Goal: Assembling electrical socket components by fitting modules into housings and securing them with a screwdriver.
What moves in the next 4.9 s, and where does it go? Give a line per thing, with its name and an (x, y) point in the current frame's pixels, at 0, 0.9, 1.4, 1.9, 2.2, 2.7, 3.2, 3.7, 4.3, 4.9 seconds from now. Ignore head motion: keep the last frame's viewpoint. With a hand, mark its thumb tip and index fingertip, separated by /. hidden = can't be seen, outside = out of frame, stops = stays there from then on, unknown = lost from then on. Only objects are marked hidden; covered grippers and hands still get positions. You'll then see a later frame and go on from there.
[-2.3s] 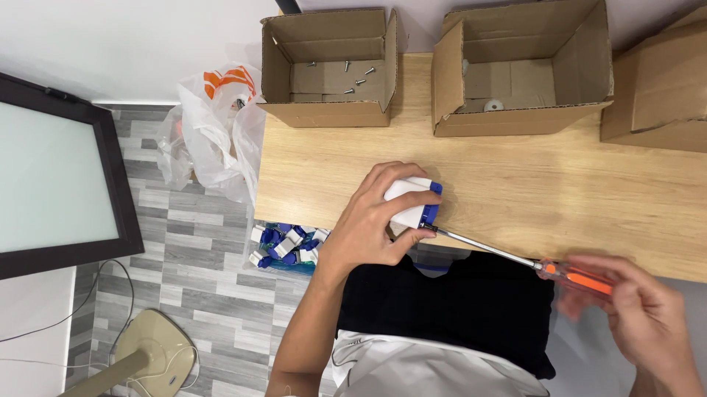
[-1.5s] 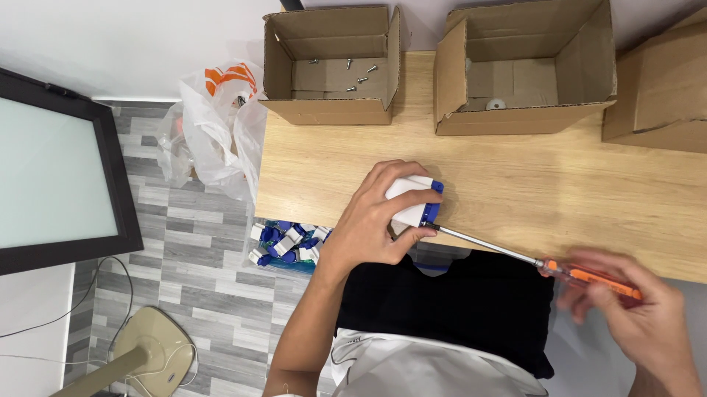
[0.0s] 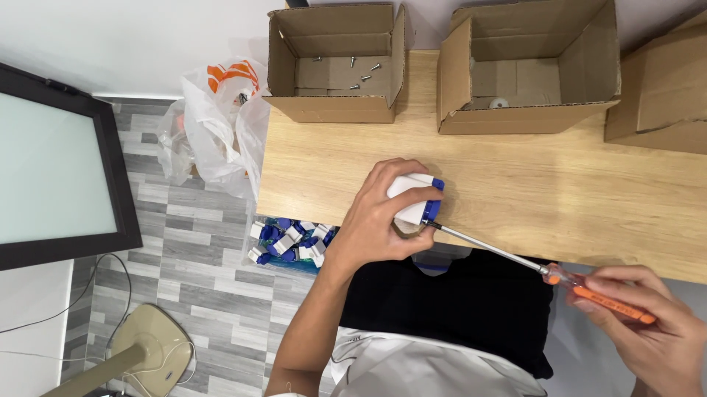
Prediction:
white and blue electrical socket: (415, 200) (412, 202) (412, 201) (409, 197) (412, 203) (412, 203) (412, 203) (410, 205) (416, 209) (419, 217)
orange-handled screwdriver: (546, 271) (542, 274) (541, 274) (556, 269) (531, 266) (506, 260) (521, 269) (538, 277) (547, 267) (544, 263)
left hand: (430, 221)/(438, 196) (430, 222)/(438, 197) (429, 222)/(437, 199) (437, 232)/(436, 189) (426, 226)/(443, 187) (389, 212)/(409, 209) (330, 86)/(319, 57) (424, 228)/(435, 182) (420, 199)/(432, 175) (450, 242)/(449, 207)
right hand: (579, 306)/(594, 280) (572, 310)/(591, 303) (584, 305)/(584, 283) (592, 309)/(616, 311) (564, 307)/(587, 301) (536, 304)/(553, 300) (544, 318)/(561, 315) (571, 322)/(575, 297) (598, 307)/(604, 291) (593, 300)/(602, 283)

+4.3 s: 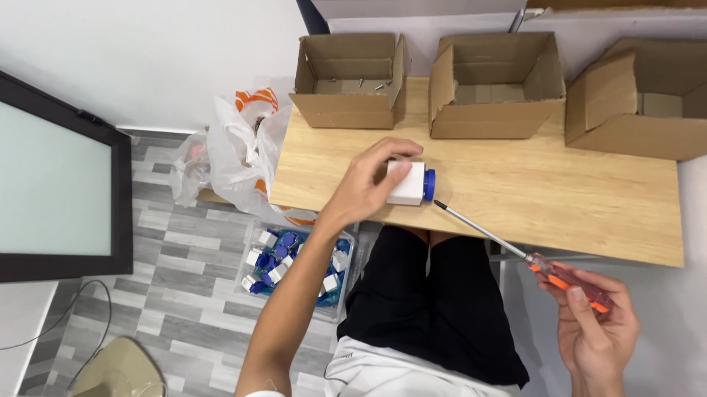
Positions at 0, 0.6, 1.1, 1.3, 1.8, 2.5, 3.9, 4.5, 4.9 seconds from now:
white and blue electrical socket: (410, 183) (412, 195) stops
orange-handled screwdriver: (527, 258) (523, 252) (524, 249) (523, 251) (525, 243) stops
left hand: (413, 169)/(423, 157) (438, 216)/(437, 184) (436, 220)/(435, 191) stops
right hand: (574, 290)/(578, 276) (569, 281)/(574, 266) (575, 261)/(560, 266) (577, 259)/(554, 266) (559, 275)/(571, 258) (565, 269)/(565, 248) (581, 246)/(554, 253) (557, 274)/(578, 254) (571, 251)/(555, 252)

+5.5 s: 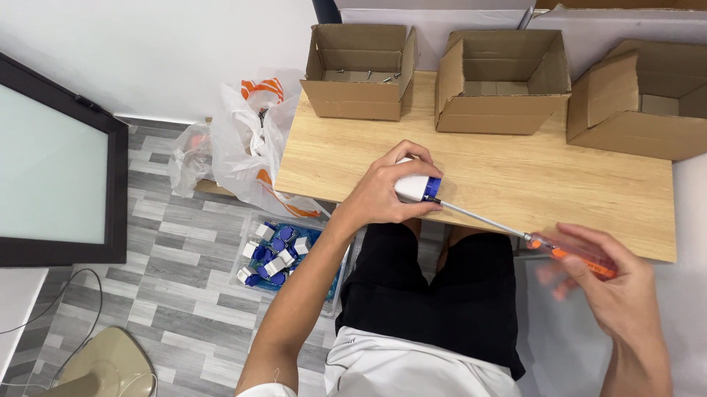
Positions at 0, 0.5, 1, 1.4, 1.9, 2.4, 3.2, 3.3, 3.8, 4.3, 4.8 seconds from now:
orange-handled screwdriver: (526, 236) (530, 239) (527, 242) (533, 235) (528, 239) (528, 243) (521, 249) (523, 250) (528, 250) (529, 252) (545, 256)
small silver screw: hidden hidden hidden hidden hidden hidden (427, 200) (429, 200) (435, 199) (443, 198) hidden
left hand: (441, 207)/(441, 179) (437, 204)/(446, 181) (431, 202)/(444, 181) (438, 204)/(444, 180) (437, 206)/(444, 180) (437, 207)/(443, 181) (434, 204)/(445, 181) (438, 207)/(447, 180) (427, 204)/(432, 198) (444, 200)/(443, 195) (389, 73)/(395, 58)
right hand: (565, 255)/(561, 229) (563, 267)/(574, 244) (583, 249)/(563, 284) (567, 266)/(581, 249) (580, 244)/(557, 250) (579, 269)/(574, 241) (566, 267)/(553, 253) (564, 274)/(559, 254) (570, 279)/(559, 265) (569, 281)/(556, 267) (586, 291)/(566, 274)

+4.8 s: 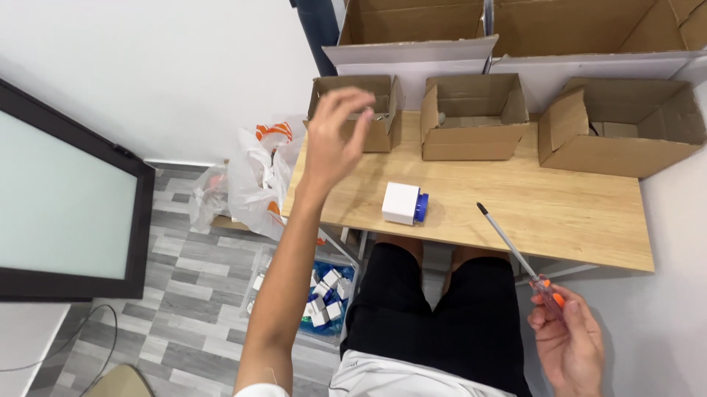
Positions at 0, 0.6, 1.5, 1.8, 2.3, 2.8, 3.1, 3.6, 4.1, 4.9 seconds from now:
orange-handled screwdriver: (529, 271) (517, 266) (496, 270) (496, 272) (494, 271) (492, 272) (499, 268) stops
left hand: (368, 112)/(372, 100) (413, 201)/(418, 193) (419, 236)/(421, 194) (417, 239)/(421, 201) (414, 239)/(420, 203) (414, 239)/(423, 205) (414, 239)/(422, 205) (416, 240)/(424, 211) stops
right hand: (570, 303)/(551, 288) (557, 300)/(551, 283) (531, 291)/(526, 277) (536, 288)/(520, 280) (524, 302)/(522, 276) (530, 282)/(511, 289) (522, 299)/(529, 276) (532, 282)/(522, 273) (535, 274)/(522, 268) (544, 280)/(522, 279)

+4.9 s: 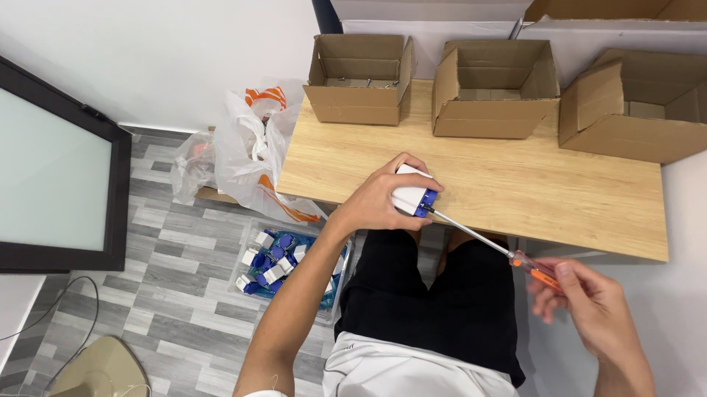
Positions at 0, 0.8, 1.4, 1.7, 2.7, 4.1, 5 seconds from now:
white and blue electrical socket: (413, 193) (413, 193) (414, 192) (414, 192) (413, 191) (405, 178) (405, 178)
orange-handled screwdriver: (510, 255) (515, 253) (511, 258) (517, 254) (508, 260) (481, 256) (506, 253)
left hand: (428, 223)/(440, 193) (430, 223)/(440, 192) (430, 223)/(440, 193) (430, 222)/(440, 192) (431, 222)/(439, 192) (411, 202)/(449, 178) (384, 97)/(412, 94)
right hand: (559, 267)/(534, 266) (553, 270)/(541, 261) (560, 269)/(531, 270) (544, 286)/(550, 265) (560, 267)/(528, 276) (509, 295)/(520, 285) (525, 298)/(534, 294)

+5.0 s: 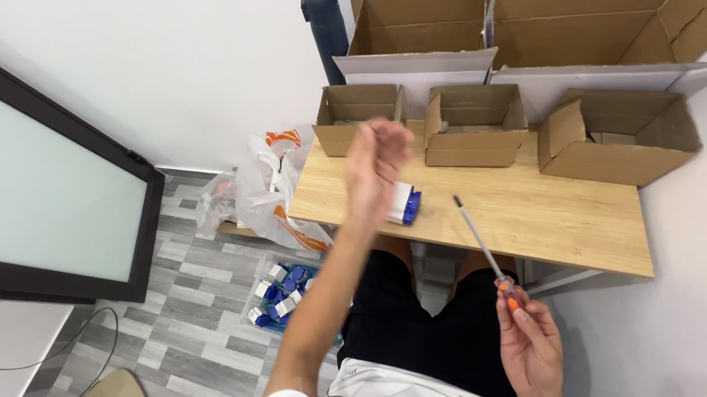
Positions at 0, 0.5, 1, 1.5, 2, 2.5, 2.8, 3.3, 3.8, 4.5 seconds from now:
white and blue electrical socket: (400, 204) (400, 204) (400, 204) (400, 204) (400, 204) (400, 204) (400, 204) (389, 208) (406, 212) (419, 207)
orange-handled screwdriver: (496, 270) (513, 264) (511, 228) (506, 222) (500, 207) (503, 197) (506, 198) (507, 199) (503, 199) (504, 194)
left hand: (369, 129)/(391, 126) (361, 101)/(363, 89) (382, 156)/(382, 148) (361, 197)/(359, 195) (367, 192)/(362, 191) (390, 212)/(381, 214) (416, 200)/(419, 197) (408, 235)/(402, 194) (419, 238)/(418, 180) (431, 226)/(437, 182)
right hand: (518, 315)/(525, 309) (537, 312)/(547, 303) (534, 263)/(543, 259) (526, 245)/(537, 240) (518, 226)/(524, 220) (523, 215)/(524, 211) (524, 220)/(524, 217) (523, 221)/(523, 220) (519, 222)/(519, 218) (419, 237)/(433, 187)

